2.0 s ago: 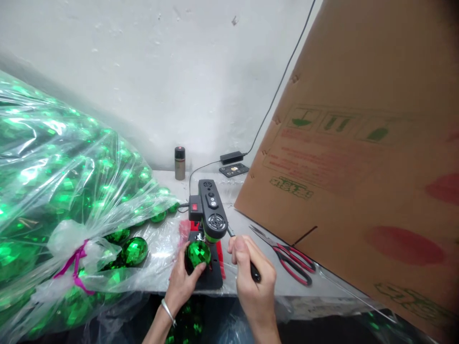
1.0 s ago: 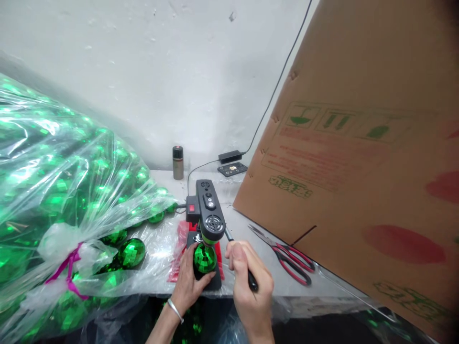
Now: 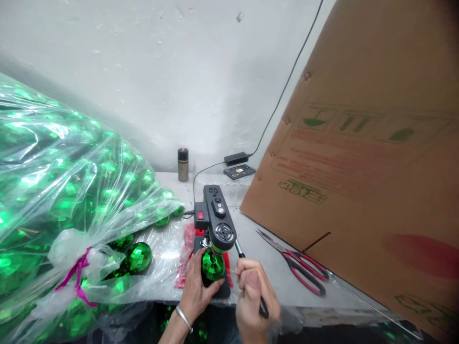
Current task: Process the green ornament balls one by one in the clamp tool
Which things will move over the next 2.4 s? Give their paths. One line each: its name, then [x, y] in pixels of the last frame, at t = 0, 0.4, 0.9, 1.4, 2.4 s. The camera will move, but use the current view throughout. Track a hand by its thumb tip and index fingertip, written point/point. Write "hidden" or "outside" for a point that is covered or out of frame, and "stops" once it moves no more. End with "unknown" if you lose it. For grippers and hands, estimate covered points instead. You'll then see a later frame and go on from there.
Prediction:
black-handled clamp tool lever: [258, 300] [258, 302] [258, 302] [250, 306] [258, 295]
left hand: [217, 277]/[203, 251] [216, 278]/[203, 252] [215, 277]/[203, 251] [215, 278]/[204, 250] [146, 253]/[139, 240]

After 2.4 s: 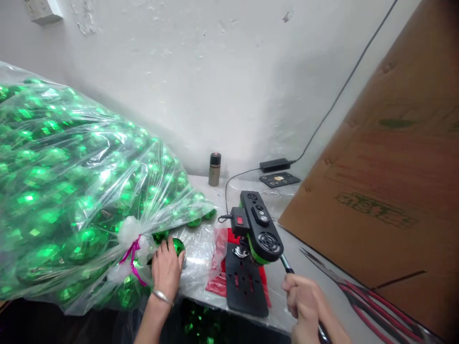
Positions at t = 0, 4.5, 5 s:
green faceted ornament ball: [175, 250] [227, 270] [245, 276]
black-handled clamp tool lever: [316, 323] [299, 299] [299, 299]
left hand: [180, 249]/[175, 236] [224, 267]/[218, 258] [247, 287]/[230, 258]

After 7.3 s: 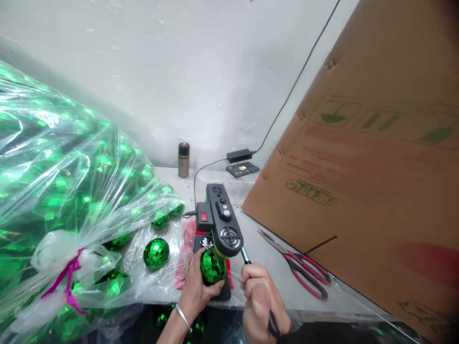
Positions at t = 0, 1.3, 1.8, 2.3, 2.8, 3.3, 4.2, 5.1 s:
green faceted ornament ball: [156, 253] [156, 253] [157, 253] [175, 265] [204, 264] [206, 267] [213, 268] [214, 268]
black-handled clamp tool lever: [268, 316] hidden [269, 300] [273, 300] [270, 300] [272, 303] [274, 306] [269, 320]
left hand: [216, 279]/[204, 250] [221, 284]/[206, 248] [154, 270]/[154, 248] [167, 259]/[172, 249] [209, 272]/[194, 247] [210, 278]/[197, 250] [217, 275]/[204, 249] [220, 278]/[207, 250]

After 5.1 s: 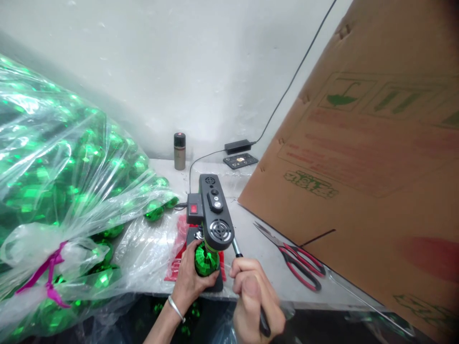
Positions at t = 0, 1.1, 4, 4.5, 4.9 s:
black-handled clamp tool lever: [259, 312] [257, 312] [268, 298] stops
right hand: [243, 276]/[232, 298] [243, 279]/[230, 297] [253, 258]/[242, 292] [249, 261]/[236, 287] [250, 260]/[240, 291]

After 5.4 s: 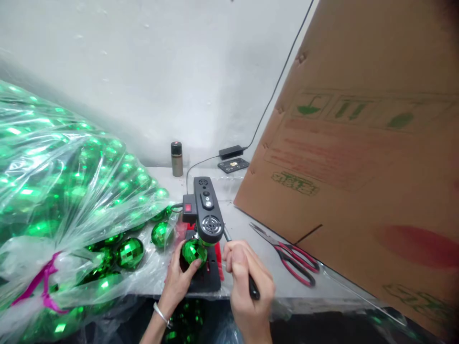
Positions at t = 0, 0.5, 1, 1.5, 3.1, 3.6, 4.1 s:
green faceted ornament ball: [194, 254] [202, 257] [204, 260] [206, 262] [209, 258] [209, 257] hidden
black-handled clamp tool lever: [249, 282] [252, 283] [255, 288] [250, 300] hidden hidden [252, 277]
left hand: [196, 257]/[185, 241] [206, 265]/[191, 242] [208, 271]/[197, 244] [209, 274]/[197, 246] [212, 277]/[200, 243] [215, 275]/[201, 242] [177, 287]/[167, 261]
right hand: [236, 251]/[227, 275] [236, 250]/[229, 275] [236, 252]/[228, 275] [235, 267]/[223, 285] unknown

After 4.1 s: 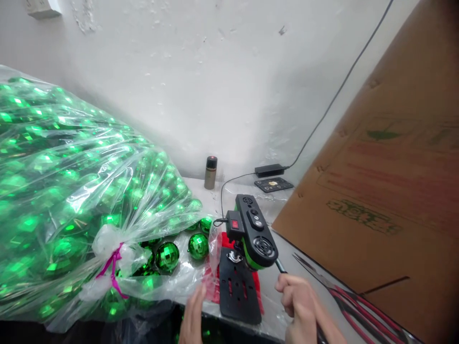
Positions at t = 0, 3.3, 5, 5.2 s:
green faceted ornament ball: [166, 256] [215, 333] [230, 280] [233, 282]
black-handled clamp tool lever: [311, 321] [309, 310] stops
left hand: [211, 306]/[202, 275] outside/[202, 304] [246, 296]/[228, 262] [246, 297]/[229, 263]

